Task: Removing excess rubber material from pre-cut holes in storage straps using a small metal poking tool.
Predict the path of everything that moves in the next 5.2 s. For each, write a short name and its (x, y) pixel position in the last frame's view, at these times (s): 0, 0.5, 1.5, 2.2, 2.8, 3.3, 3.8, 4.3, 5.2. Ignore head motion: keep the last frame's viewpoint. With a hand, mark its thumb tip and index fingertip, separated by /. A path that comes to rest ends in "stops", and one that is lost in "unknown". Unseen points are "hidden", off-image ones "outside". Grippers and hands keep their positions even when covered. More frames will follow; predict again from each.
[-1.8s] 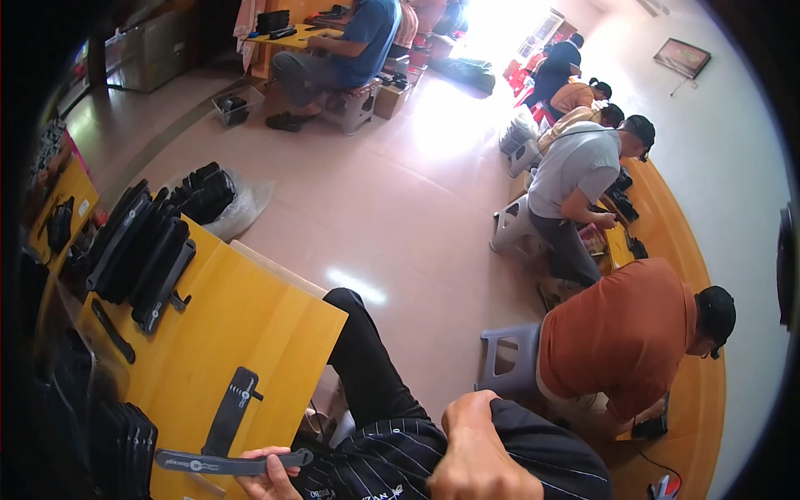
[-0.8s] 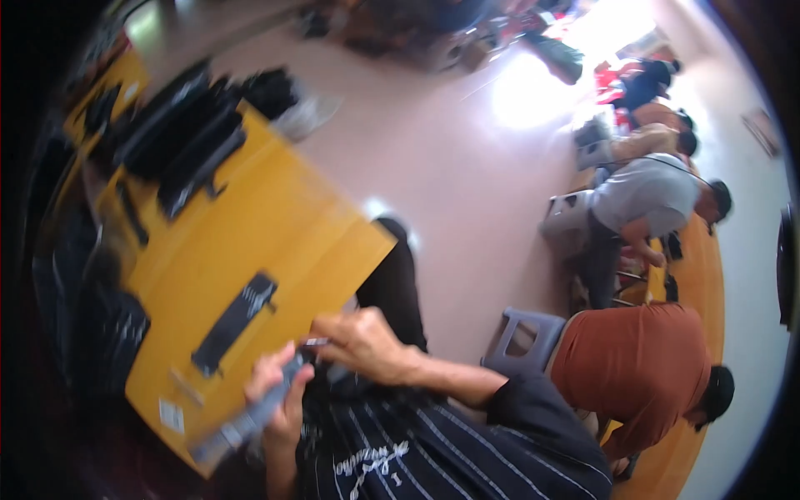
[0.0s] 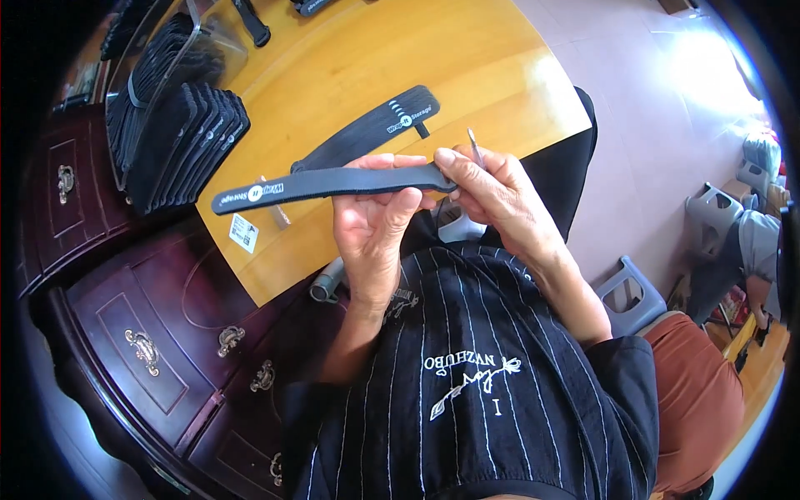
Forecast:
stack of black storage straps: (335, 182) (334, 199) (322, 178) (319, 188) (331, 178) (330, 200) (365, 247) (379, 258) (395, 256)
small metal poking tool: (478, 154) (475, 151) (431, 178) (429, 177) (437, 173) (437, 178) (428, 182) (429, 180) (426, 164)
left hand: (414, 189)/(383, 154) (428, 195)/(401, 164) (398, 171)/(375, 146) (388, 172)/(373, 145) (396, 168)/(383, 138) (399, 172)/(383, 145) (401, 178)/(380, 166) (412, 183)/(397, 179) (423, 180)/(406, 181)
right hand: (445, 155)/(443, 186) (453, 144)/(462, 189) (449, 192)/(444, 179) (452, 185)/(434, 175) (459, 175)/(433, 166) (458, 180)/(429, 171) (433, 194)/(417, 186) (428, 193)/(420, 169) (433, 184)/(431, 162)

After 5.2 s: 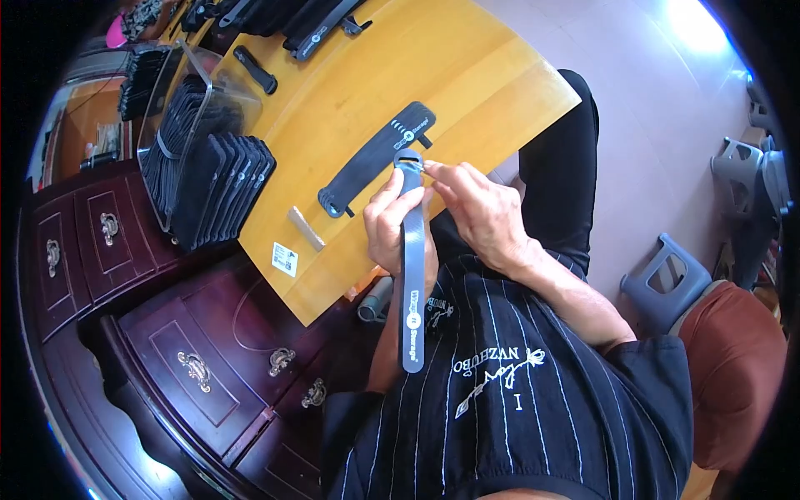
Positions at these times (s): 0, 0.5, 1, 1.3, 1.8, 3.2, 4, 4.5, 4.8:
stack of black storage straps: (412, 260) (400, 253) (348, 212) (345, 190) (334, 207) (352, 175) (461, 220) (341, 198) (353, 167)
small metal poking tool: (429, 172) (445, 160) (438, 182) (458, 177) (430, 170) (432, 198) (591, 58) outside (417, 28)
single black storage strap: hidden hidden hidden hidden hidden hidden (515, 106) (604, 13) outside
left hand: (428, 187)/(411, 190) (439, 197)/(418, 191) (424, 179)/(405, 164) (453, 182)/(436, 161) (440, 189)/(419, 181) (376, 243)/(449, 230) (426, 311)/(404, 335) (380, 270)/(410, 260) (374, 237)/(421, 225)
right hand: (438, 189)/(434, 170) (449, 168)/(445, 139) (457, 191)/(450, 180) (476, 183)/(463, 172) (433, 163)/(424, 149) (416, 251)/(438, 211) (585, 45)/(573, 43) outside (412, 30)/(431, 30)

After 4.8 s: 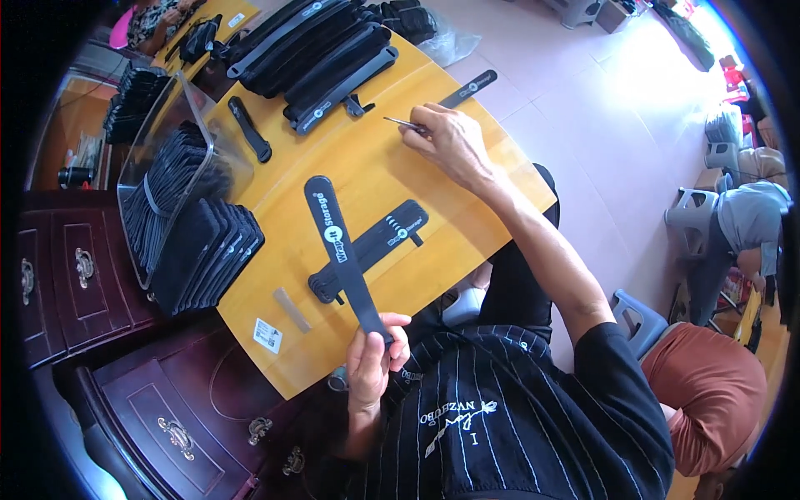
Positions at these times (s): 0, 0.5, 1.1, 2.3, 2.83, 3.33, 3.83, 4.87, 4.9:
stack of black storage straps: (346, 265) (310, 322) (306, 314) (318, 336) (347, 361) (394, 363) (413, 360) (320, 296) (319, 295)
small metal poking tool: (410, 126) (371, 132) (402, 303) (388, 305) (390, 301) (394, 290) (396, 277) (415, 283) (416, 281)
single black storage strap: (451, 101) (420, 105) (388, 172) stops
left hand: (367, 332)/(405, 320) (373, 348)/(387, 316) (353, 299)/(337, 271) (365, 301)/(340, 287) (376, 304)/(349, 301) (385, 306)/(385, 301) (393, 307)/(395, 296) (413, 286)/(413, 277) (414, 287)/(414, 278)
right hand: (406, 129)/(421, 129) (362, 141)/(386, 133) (415, 312)/(408, 296) (405, 313)/(393, 295) (407, 308)/(392, 292) (410, 300)/(406, 288) (411, 283)/(400, 269) (434, 291)/(427, 276) (435, 290)/(427, 276)

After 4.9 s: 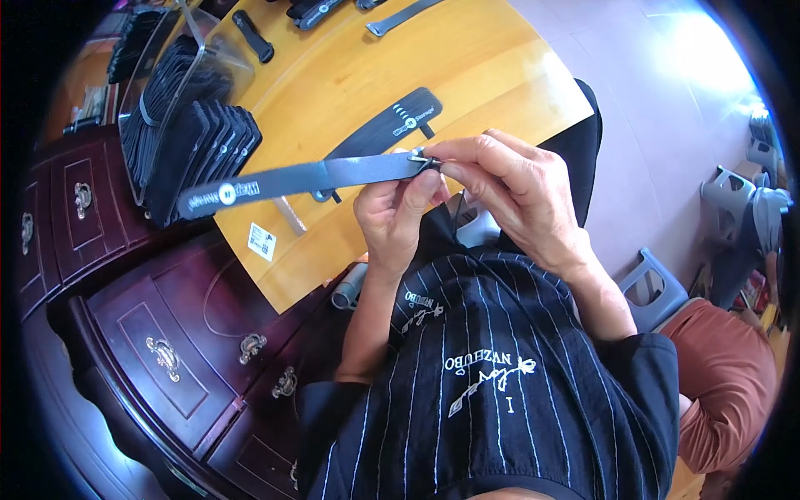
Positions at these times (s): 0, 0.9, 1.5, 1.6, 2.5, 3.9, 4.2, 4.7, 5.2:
stack of black storage straps: (310, 177) (369, 129) (266, 212) (270, 197) (291, 204) (309, 225) (318, 225) (332, 257) (378, 281)
small metal poking tool: (431, 161) (439, 176) (681, 69) (664, 62) (406, 52) (405, 200) (414, 200) (410, 199) (416, 188)
single black storage strap: hidden hidden (663, 74) (664, 46) (468, 22) (415, 54) stops
left hand: (429, 173)/(431, 164) (395, 203)/(433, 195) (312, 313)/(324, 318) (308, 278)/(326, 266) (346, 242)/(339, 188) (377, 198)/(353, 170) (386, 198)/(365, 171) (387, 206)/(359, 183) (398, 198)/(385, 186)
right hand: (455, 174)/(447, 157) (402, 218)/(440, 196) (687, 56)/(683, 65) (639, 30)/(632, 28) (392, 59)/(422, 56) (426, 213)/(416, 193) (435, 211)/(422, 190) (430, 213)/(418, 192) (433, 201)/(425, 183)

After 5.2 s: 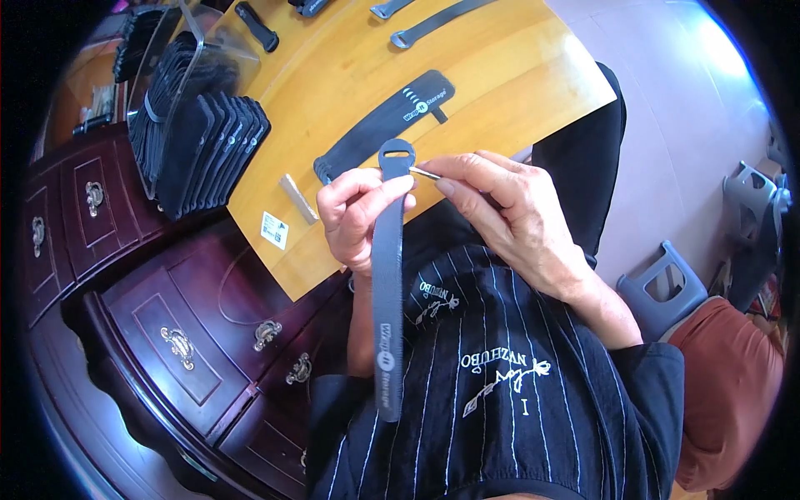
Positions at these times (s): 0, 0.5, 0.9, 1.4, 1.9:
stack of black storage straps: (389, 275) (431, 258) (388, 271) (314, 226) (328, 241)
small metal poking tool: (429, 175) (432, 161) (428, 161) (426, 156) (449, 170)
left hand: (410, 186)/(395, 173) (430, 197)/(429, 178) (426, 200)/(419, 189) (440, 186)/(423, 174) (445, 176)/(441, 169)
right hand: (448, 189)/(439, 169) (454, 170)/(442, 148) (443, 172)/(435, 142) (454, 186)/(449, 157) (475, 180)/(456, 154)

